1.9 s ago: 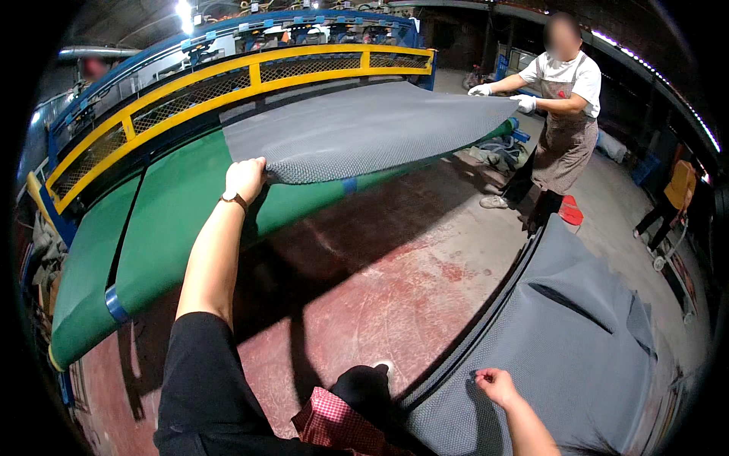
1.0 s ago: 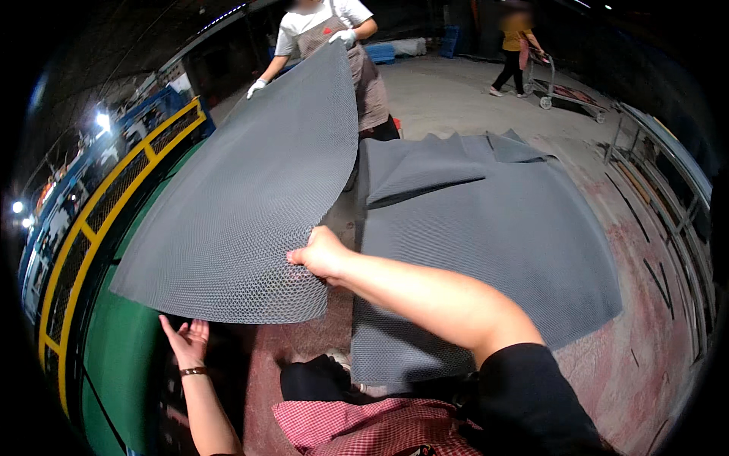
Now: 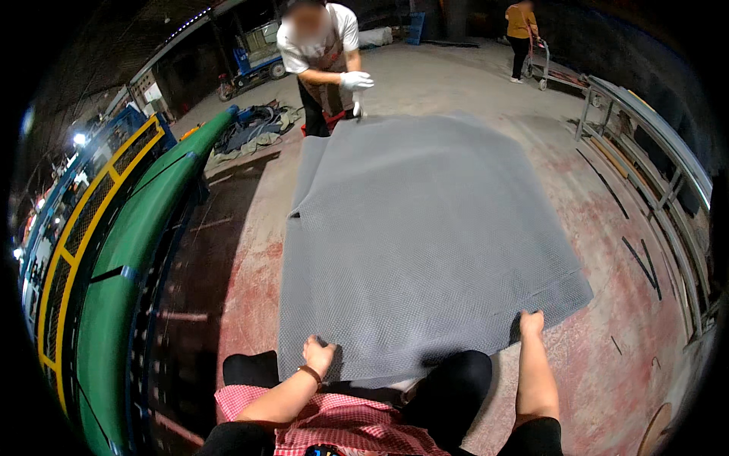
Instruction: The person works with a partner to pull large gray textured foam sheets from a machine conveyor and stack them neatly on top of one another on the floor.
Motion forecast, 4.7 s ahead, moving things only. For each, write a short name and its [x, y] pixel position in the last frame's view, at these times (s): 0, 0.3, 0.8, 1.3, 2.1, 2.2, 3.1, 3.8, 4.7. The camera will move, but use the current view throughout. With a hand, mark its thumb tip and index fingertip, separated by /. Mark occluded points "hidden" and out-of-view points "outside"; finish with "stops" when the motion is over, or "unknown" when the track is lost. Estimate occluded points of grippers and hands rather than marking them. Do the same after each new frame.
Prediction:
large gray textured foam sheet: [431, 234] [421, 225] [438, 208] [453, 214] [418, 233] [411, 233] [409, 230] [414, 242] [421, 248]
left hand: [330, 347]/[313, 338] [341, 349]/[315, 344] [406, 323]/[414, 282] [405, 331]/[432, 297] [294, 354]/[275, 344] [282, 337]/[270, 323] [418, 348]/[445, 333] [285, 360]/[272, 350] [301, 352]/[293, 348]
right hand: [521, 310]/[536, 309] [536, 288]/[539, 295] [546, 271]/[547, 270] [543, 272]/[545, 271] [526, 314]/[527, 319] [540, 304]/[539, 307] [454, 306]/[461, 297] [449, 320]/[451, 318] [448, 313]/[448, 314]

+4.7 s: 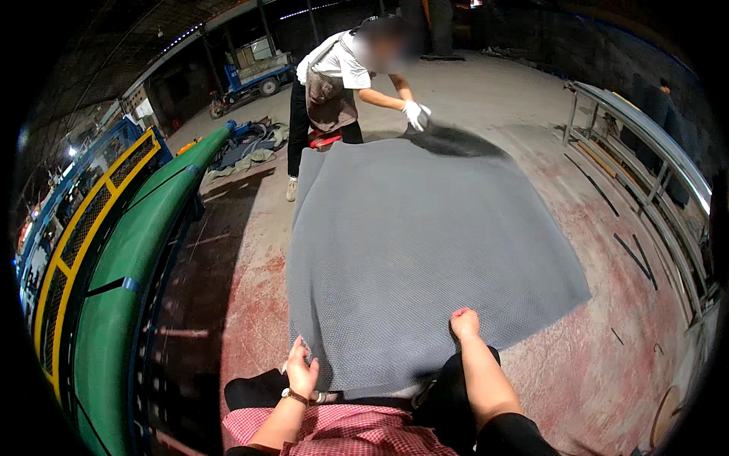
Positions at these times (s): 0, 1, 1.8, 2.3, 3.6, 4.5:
large gray textured foam sheet: [431, 251] [432, 250] [384, 248] [370, 253] [349, 251] [359, 246]
left hand: [315, 360]/[306, 356] [319, 362]/[313, 356] [342, 365]/[338, 359] [307, 361]/[297, 354] [337, 366]/[335, 360] [312, 359]/[308, 355]

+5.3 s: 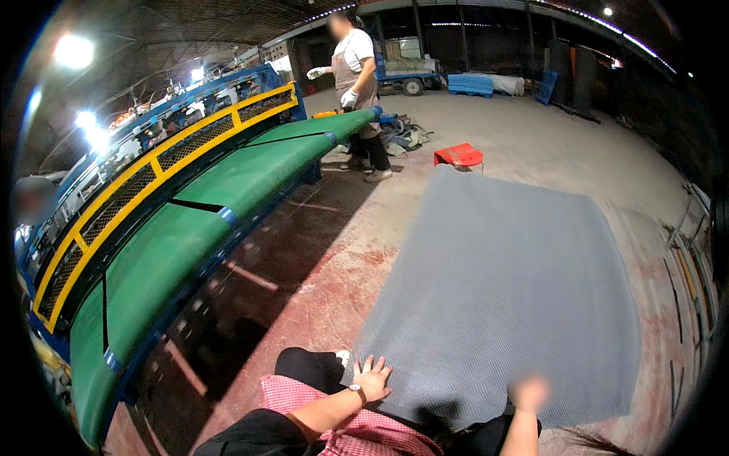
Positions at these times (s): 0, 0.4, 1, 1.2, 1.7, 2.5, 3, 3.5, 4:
large gray textured foam sheet: [515, 291] [452, 333] stops
left hand: [390, 390]/[389, 367] [382, 387]/[381, 370] [366, 404]/[369, 397] [383, 399]/[385, 394] [383, 403]/[383, 401] [277, 444]/[276, 446] outside outside/[304, 450] outside/[316, 438]
right hand: [526, 375]/[535, 370] [526, 374]/[532, 370] [469, 392]/[474, 397] [484, 397]/[491, 398] [488, 389]/[494, 388] [488, 389]/[494, 384] [487, 393]/[489, 390] [490, 395]/[491, 393] [481, 405]/[483, 403]

